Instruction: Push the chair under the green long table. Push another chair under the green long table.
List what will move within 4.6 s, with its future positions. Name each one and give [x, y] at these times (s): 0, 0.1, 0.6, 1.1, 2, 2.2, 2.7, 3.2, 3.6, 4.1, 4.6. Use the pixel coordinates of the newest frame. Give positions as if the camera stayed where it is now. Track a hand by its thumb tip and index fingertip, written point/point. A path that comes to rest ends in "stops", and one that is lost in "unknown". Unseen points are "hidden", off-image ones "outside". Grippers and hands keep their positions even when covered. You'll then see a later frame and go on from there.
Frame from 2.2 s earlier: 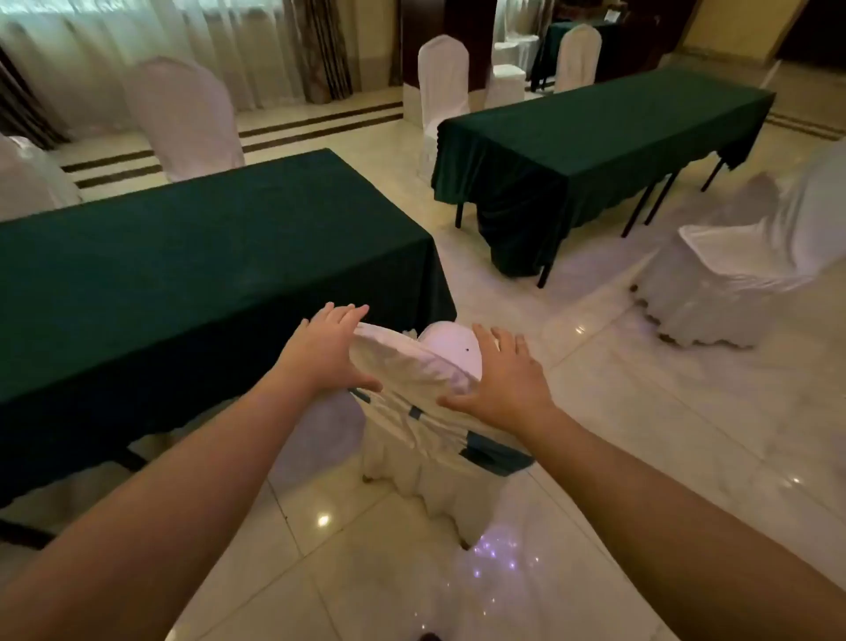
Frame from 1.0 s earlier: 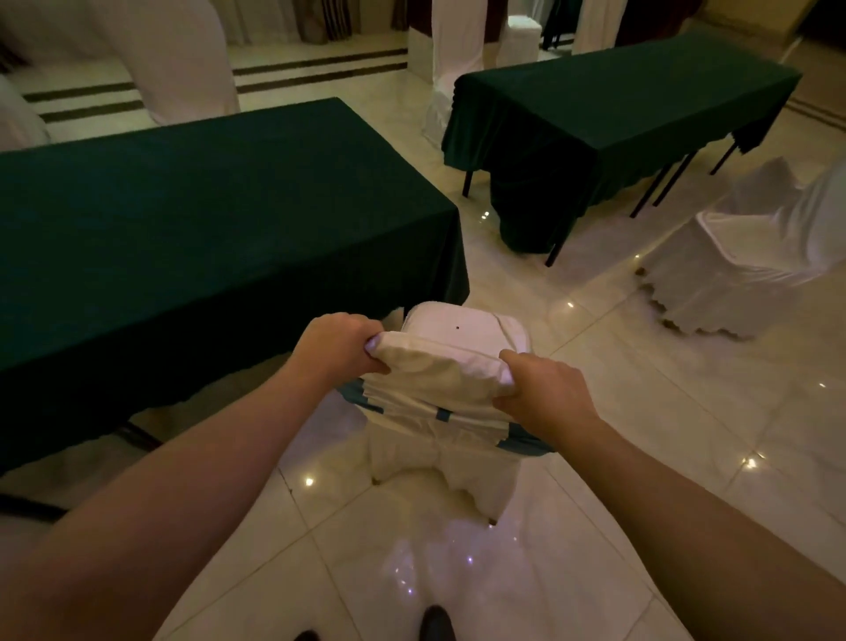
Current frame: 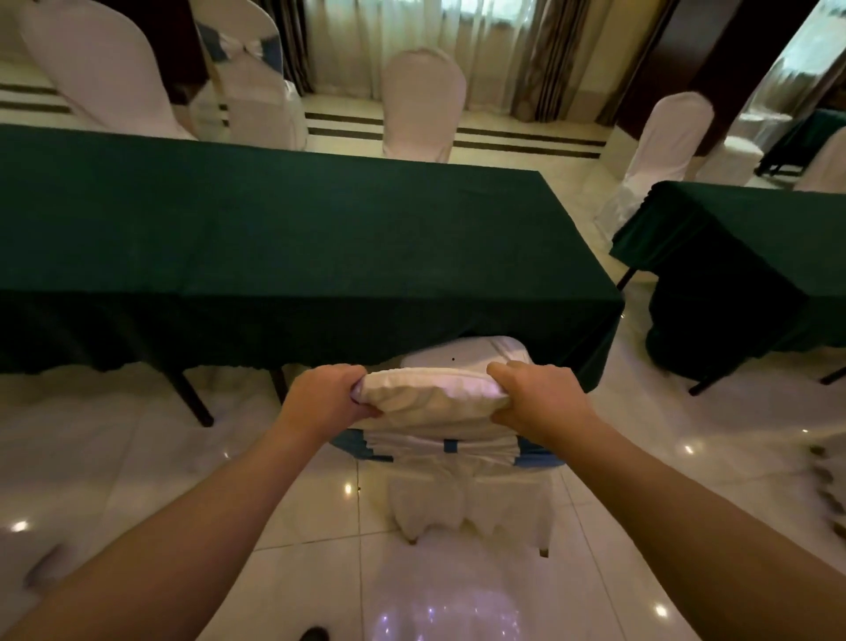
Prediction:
white-covered chair with blue sash: [452, 443] [436, 440] [427, 416] [417, 358] [442, 298] [448, 298] [444, 301] [418, 371] stops
left hand: [381, 415]/[362, 398] [366, 412]/[344, 397] [358, 395]/[334, 384] [367, 331]/[347, 322] [416, 269]/[403, 257] [417, 273]/[405, 264] [414, 279]/[402, 268] [394, 298]/[337, 256] [222, 365]/[91, 344] unknown
right hand: [488, 406]/[490, 383] [470, 402]/[473, 377] [462, 373]/[462, 350] [457, 327]/[457, 301] [483, 278]/[487, 263] [487, 279]/[491, 266] [483, 292]/[488, 268] [428, 280]/[425, 224] [272, 334]/[235, 250] outside unknown

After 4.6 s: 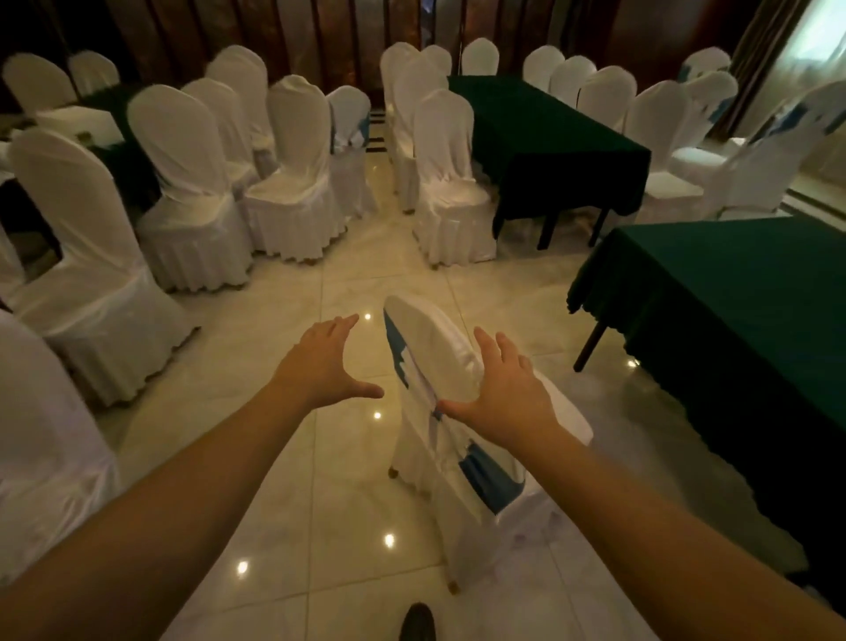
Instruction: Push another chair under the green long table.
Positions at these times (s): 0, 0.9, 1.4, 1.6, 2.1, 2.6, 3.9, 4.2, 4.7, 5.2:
white-covered chair with blue sash: [463, 443] [461, 432] [464, 429] [471, 424] [519, 416] [572, 389] [689, 325] [682, 308] [685, 296] [682, 273]
left hand: [387, 395]/[355, 313] [401, 332]/[414, 307] [411, 319]/[419, 303] [430, 317]/[444, 301] [507, 316]/[524, 302] [576, 295]/[591, 285] [694, 265]/[705, 257] [687, 261]/[697, 252] [682, 267]/[692, 255] [687, 247]/[716, 232]
right hand: [435, 402]/[479, 326] [447, 372]/[479, 352] [468, 378]/[485, 367] [481, 374]/[506, 367] [565, 385]/[593, 379] [630, 360]/[659, 354] [749, 313]/[780, 303] [738, 303]/[767, 293] [737, 309]/[762, 300] [712, 256]/[768, 247]

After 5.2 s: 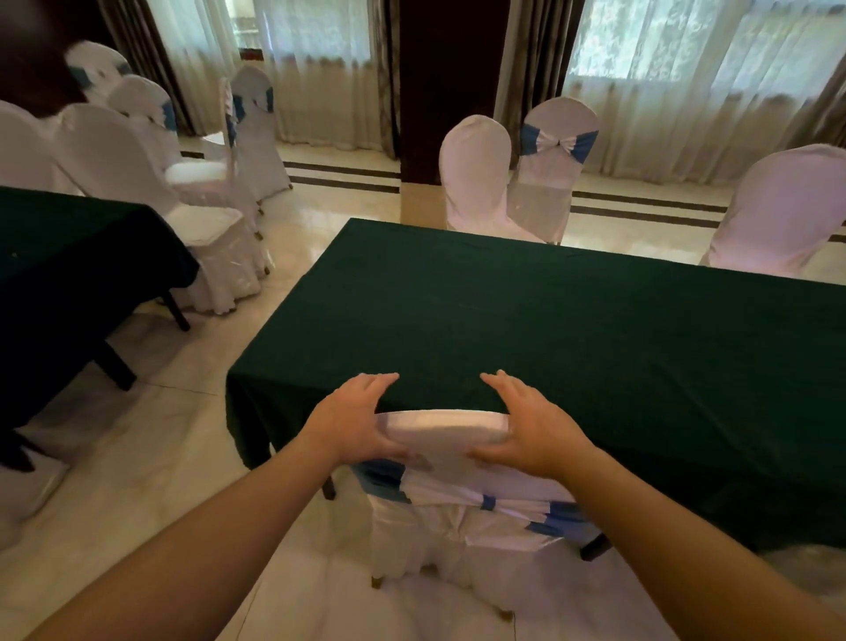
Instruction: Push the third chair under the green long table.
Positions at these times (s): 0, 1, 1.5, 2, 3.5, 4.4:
left hand: [418, 455]/[397, 373] outside [95, 179]/[86, 155] [196, 132]/[195, 117] [446, 97]/[466, 89] [480, 134]/[491, 132]
right hand: [464, 451]/[480, 371] [63, 264]/[98, 216] [128, 183]/[155, 157] [220, 141]/[241, 123] [451, 102]/[470, 96] [460, 134]/[462, 133]

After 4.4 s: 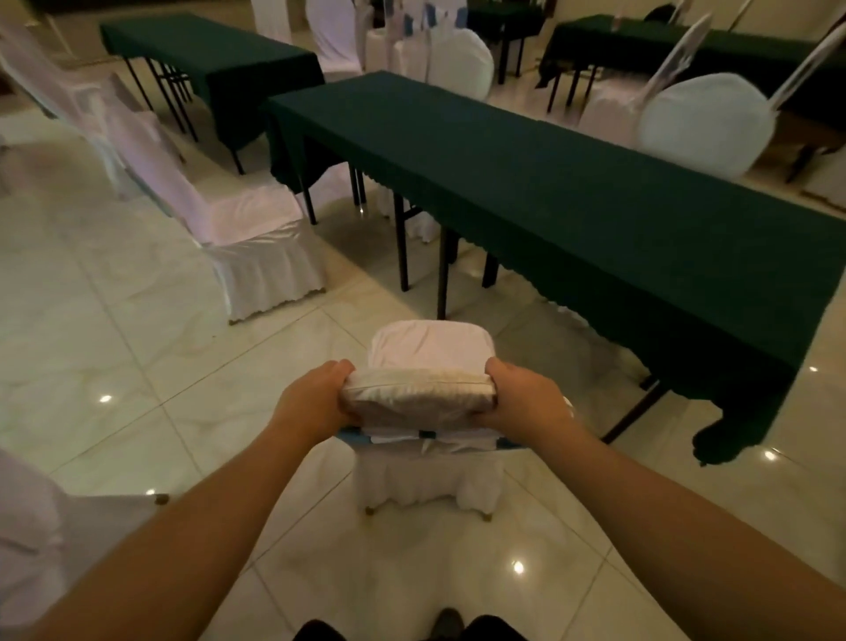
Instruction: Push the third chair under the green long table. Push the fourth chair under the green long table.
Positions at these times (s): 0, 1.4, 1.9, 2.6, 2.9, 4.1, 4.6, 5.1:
white-covered chair with blue sash: [427, 423] [458, 371] [507, 339] [535, 305] [526, 288] [511, 287] [526, 345] [526, 345]
left hand: [369, 423]/[352, 388] [430, 289]/[450, 270] [508, 246]/[526, 230] [535, 211]/[544, 197] [510, 192]/[518, 180] [482, 201]/[488, 184] [443, 168]/[430, 133] [321, 158]/[284, 128]
right hand: [465, 416]/[485, 380] [497, 356]/[528, 359] [573, 306]/[598, 306] [597, 254]/[622, 258] [566, 222]/[586, 220] [525, 212]/[548, 203] [472, 165]/[502, 129] [356, 149]/[363, 100]

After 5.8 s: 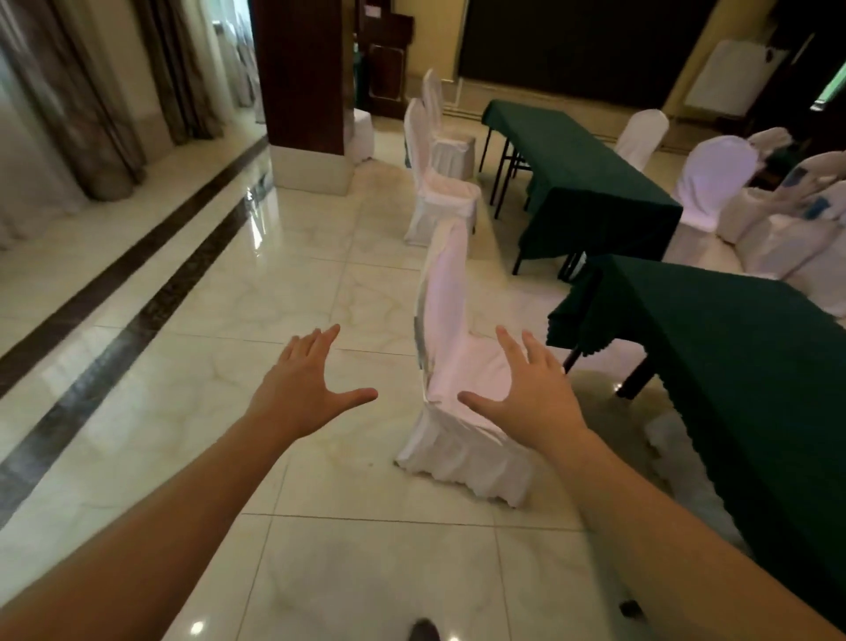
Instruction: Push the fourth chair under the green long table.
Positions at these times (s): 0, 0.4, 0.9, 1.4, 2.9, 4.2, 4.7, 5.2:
white-covered chair with blue sash: [460, 377] [460, 377] [460, 377] [460, 377] [487, 344] [598, 347] [613, 349] [612, 351]
left hand: [375, 393]/[332, 324] [327, 285]/[302, 240] [368, 219]/[363, 187] [409, 213]/[429, 194] [489, 230]/[501, 222] [602, 257]/[603, 245] [623, 268]/[631, 253] [623, 279]/[637, 268]
right hand: [462, 391]/[505, 322] [392, 282]/[431, 243] [406, 229]/[446, 207] [412, 212]/[456, 220] [480, 239]/[498, 242] [634, 281]/[650, 280] [651, 298]/[667, 301] [651, 316]/[668, 313]

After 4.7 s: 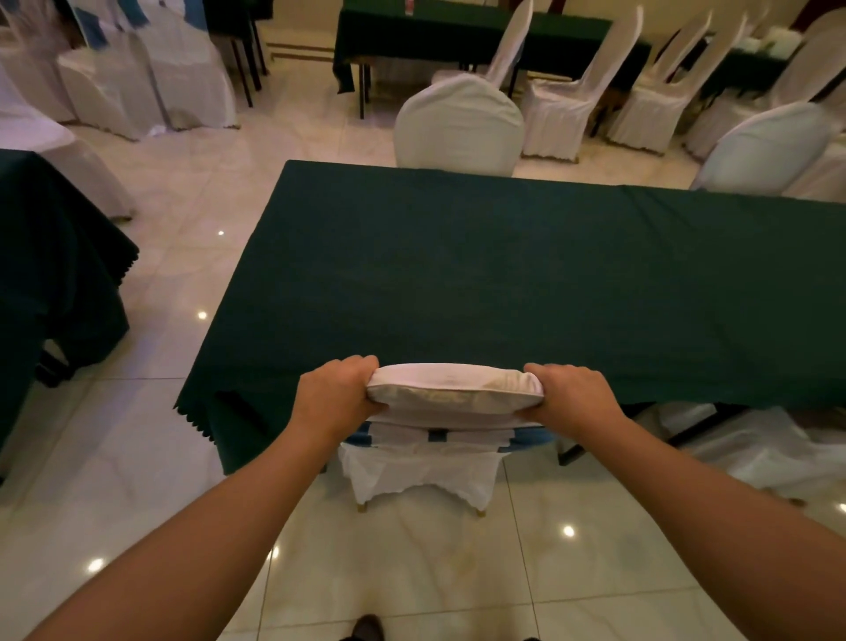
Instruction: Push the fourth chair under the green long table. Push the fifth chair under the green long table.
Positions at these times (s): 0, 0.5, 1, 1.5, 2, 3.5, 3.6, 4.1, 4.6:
white-covered chair with blue sash: [436, 434] [444, 442] [442, 438] [464, 446] [483, 440] [493, 439] [494, 439] [502, 443] [502, 443]
left hand: [386, 408]/[370, 387] [417, 421]/[409, 391] [384, 407]/[380, 390] [406, 418]/[405, 402] [431, 411]/[426, 397] [416, 411]/[414, 395] [418, 413]/[416, 397] [491, 431]/[463, 347] [673, 410]/[658, 327]
right hand: [511, 409]/[535, 392] [544, 424]/[562, 403] [545, 417]/[554, 404] [578, 423]/[587, 413] [596, 410]/[612, 405] [621, 412]/[618, 400] [622, 414]/[621, 401] [593, 429]/[604, 349] [707, 424]/[741, 353]

